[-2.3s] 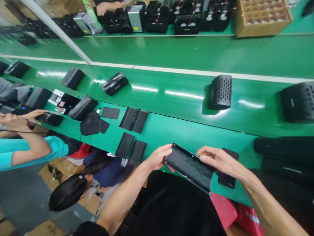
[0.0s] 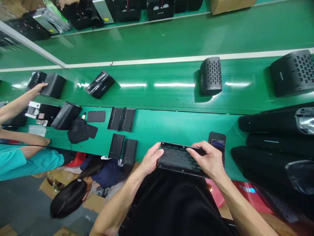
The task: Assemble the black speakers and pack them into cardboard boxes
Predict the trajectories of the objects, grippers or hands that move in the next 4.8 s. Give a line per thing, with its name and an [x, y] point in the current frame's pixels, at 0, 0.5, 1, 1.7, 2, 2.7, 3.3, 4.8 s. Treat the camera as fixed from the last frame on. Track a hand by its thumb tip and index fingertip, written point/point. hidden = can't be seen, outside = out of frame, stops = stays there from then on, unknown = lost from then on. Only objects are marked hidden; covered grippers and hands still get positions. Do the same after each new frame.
black perforated grille with mesh lining: [182, 159] [181, 158] [181, 156] [181, 156] [181, 155] [179, 152] [179, 151] [183, 152]
left hand: [163, 150]/[165, 145] [163, 147]/[165, 144] [161, 147]/[163, 142] [161, 147]/[165, 143] [165, 153]/[166, 141] [169, 156]/[164, 138] [166, 147]/[165, 144] [167, 146]/[168, 145]

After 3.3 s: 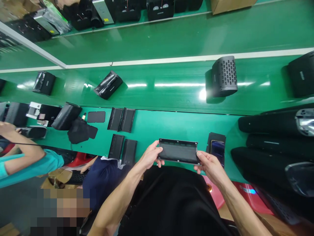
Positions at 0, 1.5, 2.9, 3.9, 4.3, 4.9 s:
left hand: [165, 148]/[164, 144] [166, 147]/[167, 146] [166, 146]/[168, 145] [164, 144]/[161, 150] [163, 143]/[159, 150] [170, 151]/[165, 144]
right hand: [195, 152]/[193, 156] [186, 144]/[188, 140] [190, 143]/[192, 140] [198, 149]/[197, 151] stops

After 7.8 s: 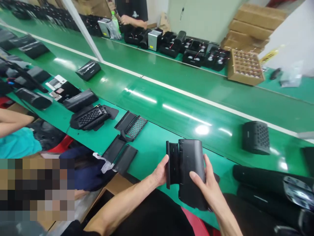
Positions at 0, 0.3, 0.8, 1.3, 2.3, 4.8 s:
black perforated grille with mesh lining: [173, 165] [179, 170] hidden hidden hidden [177, 191]
black speaker body: [192, 173] [194, 178] [187, 174] [184, 164] [186, 190] [178, 194]
left hand: [167, 154]/[181, 162] [179, 165]/[190, 161] [178, 162]/[190, 161] [176, 155]/[177, 154] [165, 178]/[165, 159] [168, 168]/[167, 166]
right hand: [192, 170]/[204, 155] [191, 175]/[207, 158] [185, 168]/[200, 155] [180, 184]/[204, 175] unknown

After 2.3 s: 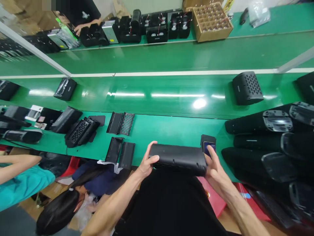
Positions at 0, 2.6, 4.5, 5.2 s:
black speaker body: [178, 159] [182, 169] hidden [195, 93]
black perforated grille: [126, 124] [126, 124] hidden [140, 127]
black mesh cloth sheet: [127, 155] [127, 155] [132, 154] [129, 143]
left hand: [159, 157]/[158, 142] [164, 148]/[164, 148] [127, 157]/[130, 159] [130, 150]/[121, 142]

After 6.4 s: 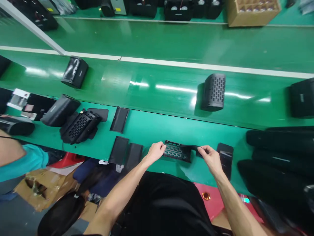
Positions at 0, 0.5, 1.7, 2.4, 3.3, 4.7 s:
black perforated grille: [177, 151] [183, 153] [178, 152] [190, 157] [197, 170] [195, 166]
black mesh cloth sheet: [189, 151] [195, 164] [179, 152] [191, 157] [198, 170] [196, 166]
left hand: [164, 145]/[164, 148] [196, 168]/[189, 157] [166, 146]/[165, 145] [175, 149]/[168, 148] [179, 159]/[172, 156] [177, 155]/[175, 154]
right hand: [196, 147]/[199, 150] [204, 168]/[194, 160] [189, 151]/[190, 152] [202, 153]/[202, 153] [215, 166]/[209, 160] [210, 163]/[209, 161]

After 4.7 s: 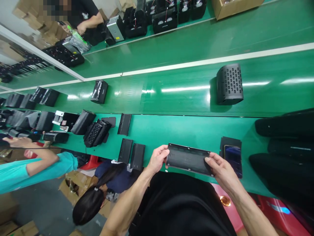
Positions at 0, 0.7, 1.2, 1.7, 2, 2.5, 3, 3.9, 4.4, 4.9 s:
black perforated grille: [189, 160] [188, 158] [188, 156] [195, 163] [191, 164] [193, 166] [194, 166] stops
black mesh cloth sheet: [189, 160] [188, 158] [199, 156] [195, 163] [191, 164] [193, 166] [194, 166] stops
left hand: [170, 150]/[172, 150] [170, 146]/[169, 148] [173, 145]/[174, 148] [175, 146]/[175, 148] [179, 154]/[174, 151] [180, 158]/[176, 152] [178, 158]/[176, 151] [180, 161]/[179, 151] [178, 160]/[179, 150] [176, 164]/[179, 149]
right hand: [204, 157]/[207, 156] [204, 154]/[209, 157] [194, 152]/[202, 162] [213, 157]/[213, 162] [207, 166]/[210, 167] [213, 163]/[212, 168] [214, 163]/[213, 168] [215, 164]/[214, 166] [217, 165]/[217, 167] [216, 167]/[218, 171]

